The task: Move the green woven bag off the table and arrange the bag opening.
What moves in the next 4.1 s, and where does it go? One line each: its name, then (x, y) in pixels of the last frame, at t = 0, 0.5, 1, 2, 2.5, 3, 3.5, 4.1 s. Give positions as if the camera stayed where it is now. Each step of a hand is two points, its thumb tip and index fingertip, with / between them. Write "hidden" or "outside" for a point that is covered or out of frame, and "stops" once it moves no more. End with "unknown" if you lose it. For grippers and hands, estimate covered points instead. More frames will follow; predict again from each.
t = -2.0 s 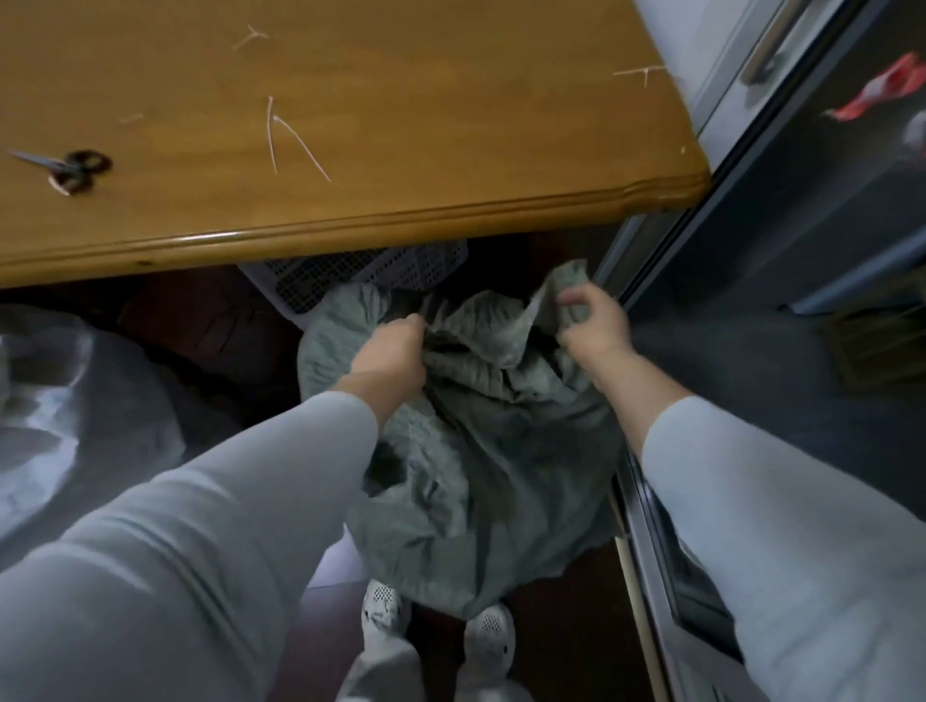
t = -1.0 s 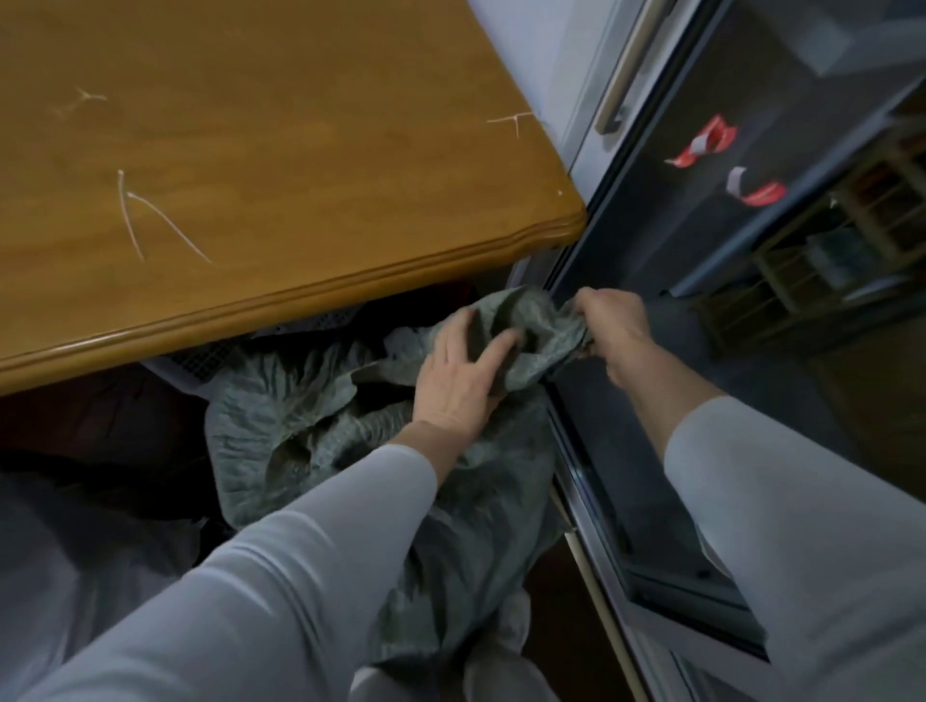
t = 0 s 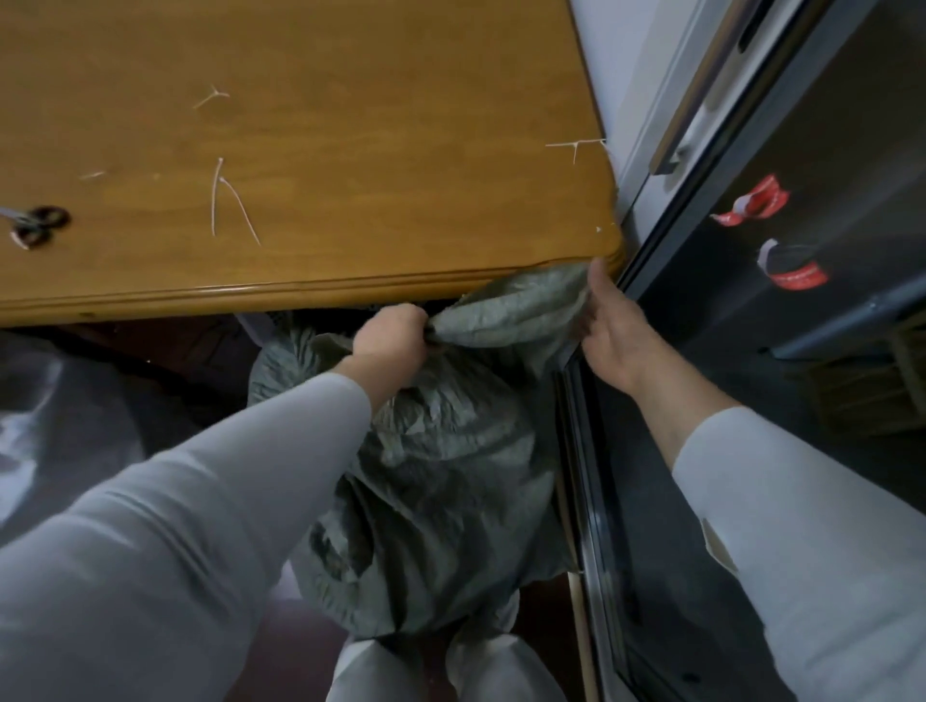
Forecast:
green woven bag: (441, 470) (425, 478) (405, 465) (399, 466) (395, 454) (382, 448) (395, 448) (393, 451)
left hand: (432, 341)/(429, 345) (463, 356)/(442, 342) (375, 314)/(383, 311) (381, 367)/(389, 353) (405, 318)/(398, 307) (404, 312)/(401, 297) (405, 378)/(373, 349) (396, 391)/(402, 384)
right hand: (574, 254)/(560, 269) (436, 413)/(476, 287) (440, 347)/(454, 333) (464, 357)/(473, 342) (471, 335)/(475, 313) (402, 346)/(405, 334) (435, 356)/(435, 340) (425, 319)/(434, 329)

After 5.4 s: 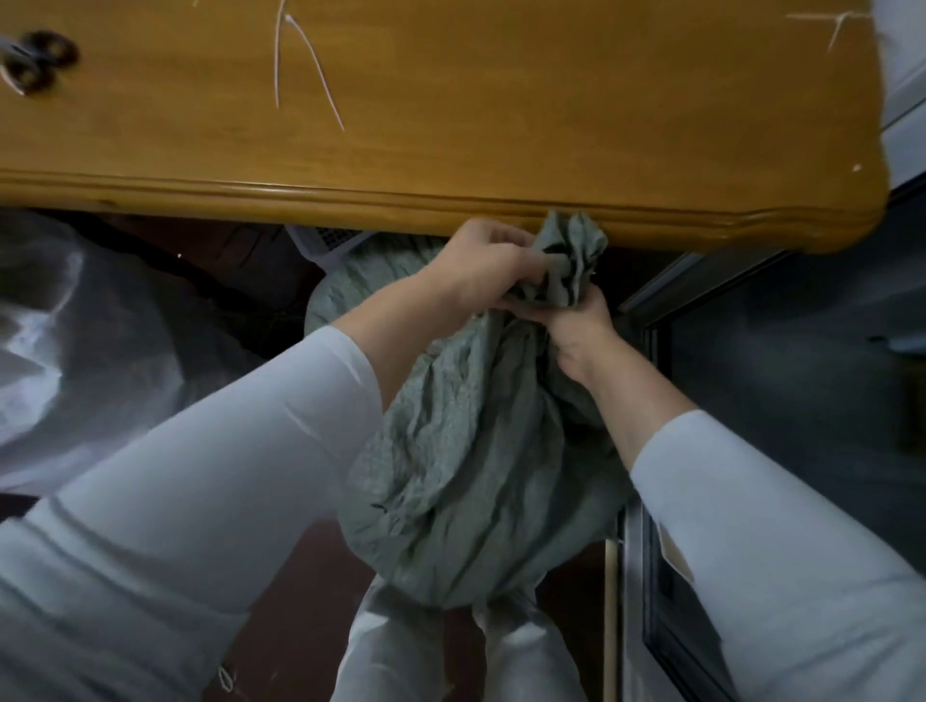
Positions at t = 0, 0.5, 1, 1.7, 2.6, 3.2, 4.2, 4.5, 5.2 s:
green woven bag: (485, 434) (489, 432) (474, 430) (472, 428) (446, 419) (451, 424) (474, 408) (474, 418) (448, 418)
left hand: (541, 266)/(556, 262) (504, 324)/(504, 320) (413, 261)/(424, 303) (459, 322)/(432, 307) (401, 270)/(405, 260) (437, 363)/(428, 361) (434, 361)/(420, 354) (433, 345)/(440, 342) (422, 438)/(397, 374)
right hand: (511, 297)/(527, 271) (557, 341)/(538, 306) (576, 348)/(551, 317) (529, 340)/(521, 302) (496, 273)/(483, 282) (540, 270)/(506, 278) (555, 271)/(519, 278) (558, 288)/(525, 288) (513, 277)/(545, 282)

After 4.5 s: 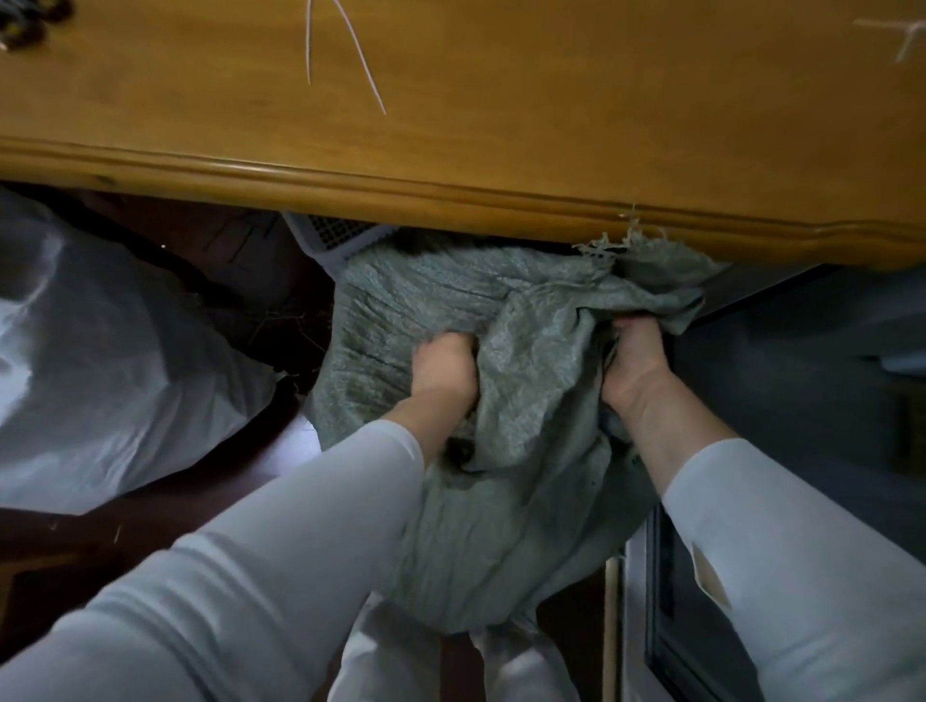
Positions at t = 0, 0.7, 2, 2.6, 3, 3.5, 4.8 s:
green woven bag: (506, 434) (482, 434) (466, 446) (458, 449) (464, 457) (503, 457) (510, 453)
left hand: (461, 353)/(466, 349) (474, 462)/(428, 385) (413, 259)/(434, 227) (423, 239)/(461, 249) (504, 432)/(454, 272) (555, 371)/(524, 339) (540, 382)/(489, 347)
right hand: (603, 296)/(570, 295) (552, 282)/(580, 289) (513, 247)/(510, 252) (459, 299)/(481, 270) (499, 303)/(519, 279) (498, 328)/(525, 293) (487, 340)/(509, 338)

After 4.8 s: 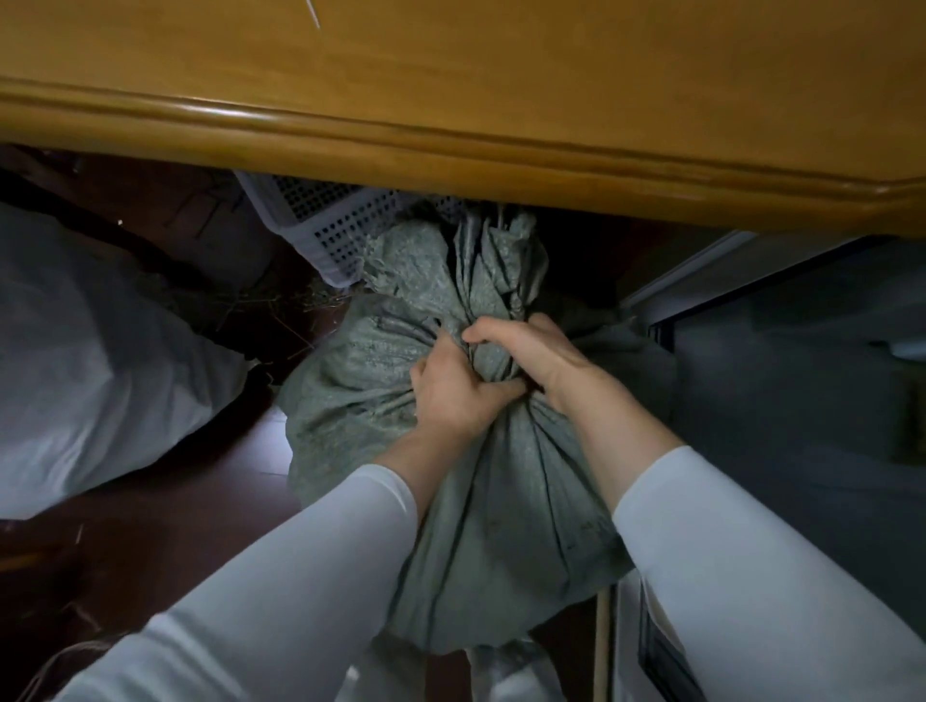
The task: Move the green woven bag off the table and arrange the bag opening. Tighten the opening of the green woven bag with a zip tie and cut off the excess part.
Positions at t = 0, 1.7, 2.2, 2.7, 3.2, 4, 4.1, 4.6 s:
green woven bag: (492, 463) (497, 479) (497, 472) (485, 474) (495, 465) (480, 445) stops
white zip tie: (311, 10) (311, 10) (311, 10) (311, 10) (311, 10) (311, 10) (311, 10) (370, 16)
left hand: (528, 379)/(470, 336) (515, 336)/(490, 335) (534, 367)/(509, 335) (516, 406)/(498, 353) (522, 355)/(478, 355) (458, 307)/(449, 345) (455, 311)/(453, 344) (456, 304)/(462, 334)
right hand: (465, 329)/(492, 326) (487, 238)/(497, 227) (574, 380)/(470, 314) (515, 347)/(494, 335) (490, 331)/(455, 311) (409, 125)/(378, 134) (346, 58)/(323, 56) (401, 191)/(386, 100)

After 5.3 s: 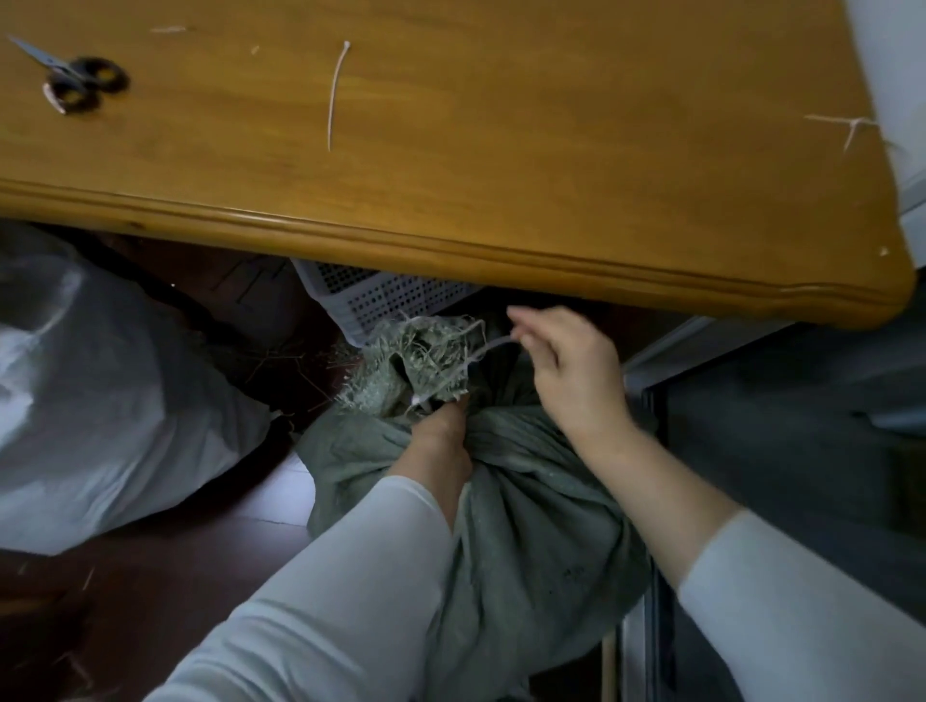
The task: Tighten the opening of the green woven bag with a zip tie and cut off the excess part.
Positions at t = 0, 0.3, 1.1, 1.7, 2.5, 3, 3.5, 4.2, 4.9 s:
green woven bag: (492, 507) (489, 514) (490, 525) (488, 507) (482, 494) (480, 490) (481, 490) (476, 496) (475, 512)
white zip tie: (466, 362) (557, 352) (505, 412) hidden hidden hidden (475, 400) (476, 424) hidden
left hand: (484, 372)/(475, 398) (451, 423)/(476, 416) (520, 431)/(519, 403) (455, 412)/(462, 419) (471, 384)/(465, 382) (488, 401)/(485, 404) (485, 397)/(483, 402) (503, 401)/(495, 410) (474, 436)/(469, 436)
right hand: (531, 331)/(510, 305) (578, 414)/(563, 403) (531, 404)/(518, 399) (533, 418)/(527, 413) (473, 417)/(481, 410) (472, 396)/(474, 392) (479, 393)/(473, 384) (480, 416)/(473, 416) (478, 419)/(475, 412)

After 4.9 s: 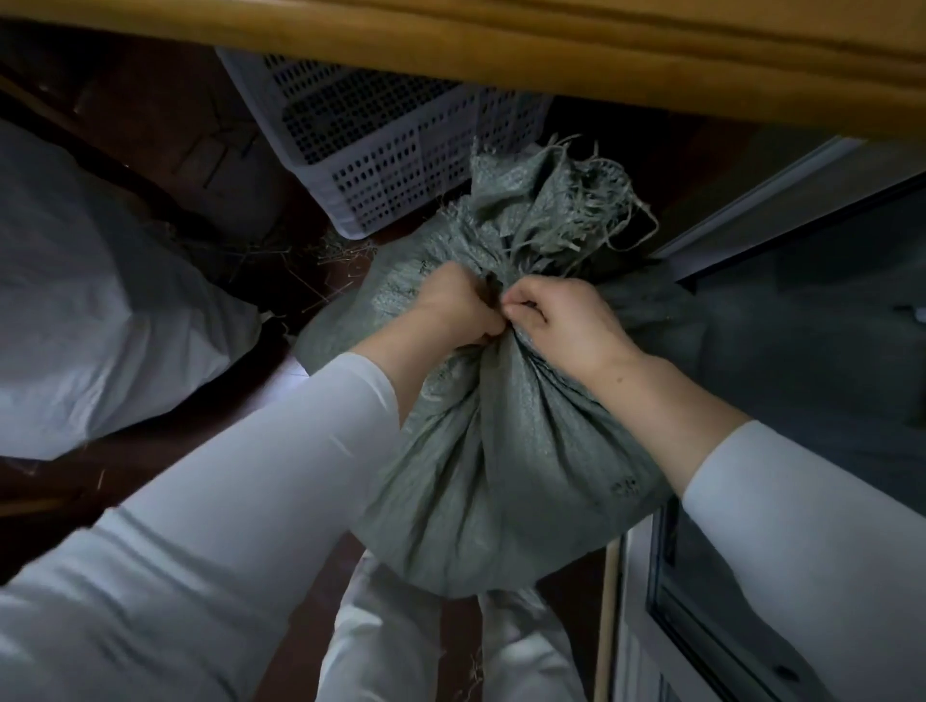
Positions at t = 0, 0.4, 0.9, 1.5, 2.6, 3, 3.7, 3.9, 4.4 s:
green woven bag: (499, 412) (500, 408) (508, 385) (508, 354) (502, 342) (496, 345) (490, 342) stops
white zip tie: hidden hidden (513, 273) (505, 245) (493, 238) (481, 238) (475, 232) (474, 231) (473, 241)
left hand: (497, 324)/(491, 325) (508, 309)/(483, 318) (512, 279)/(509, 273) (501, 255)/(504, 240) (489, 232)/(497, 245) (482, 236)/(488, 244) (474, 237)/(482, 236) (476, 235)/(485, 236) (472, 245)/(478, 250)
right hand: (504, 302)/(498, 296) (519, 290)/(515, 281) (525, 262)/(521, 260) (521, 239)/(518, 242) (502, 232)/(500, 232) (494, 231)/(491, 234) (482, 222)/(481, 239) (480, 224)/(480, 237) (473, 235)/(477, 249)

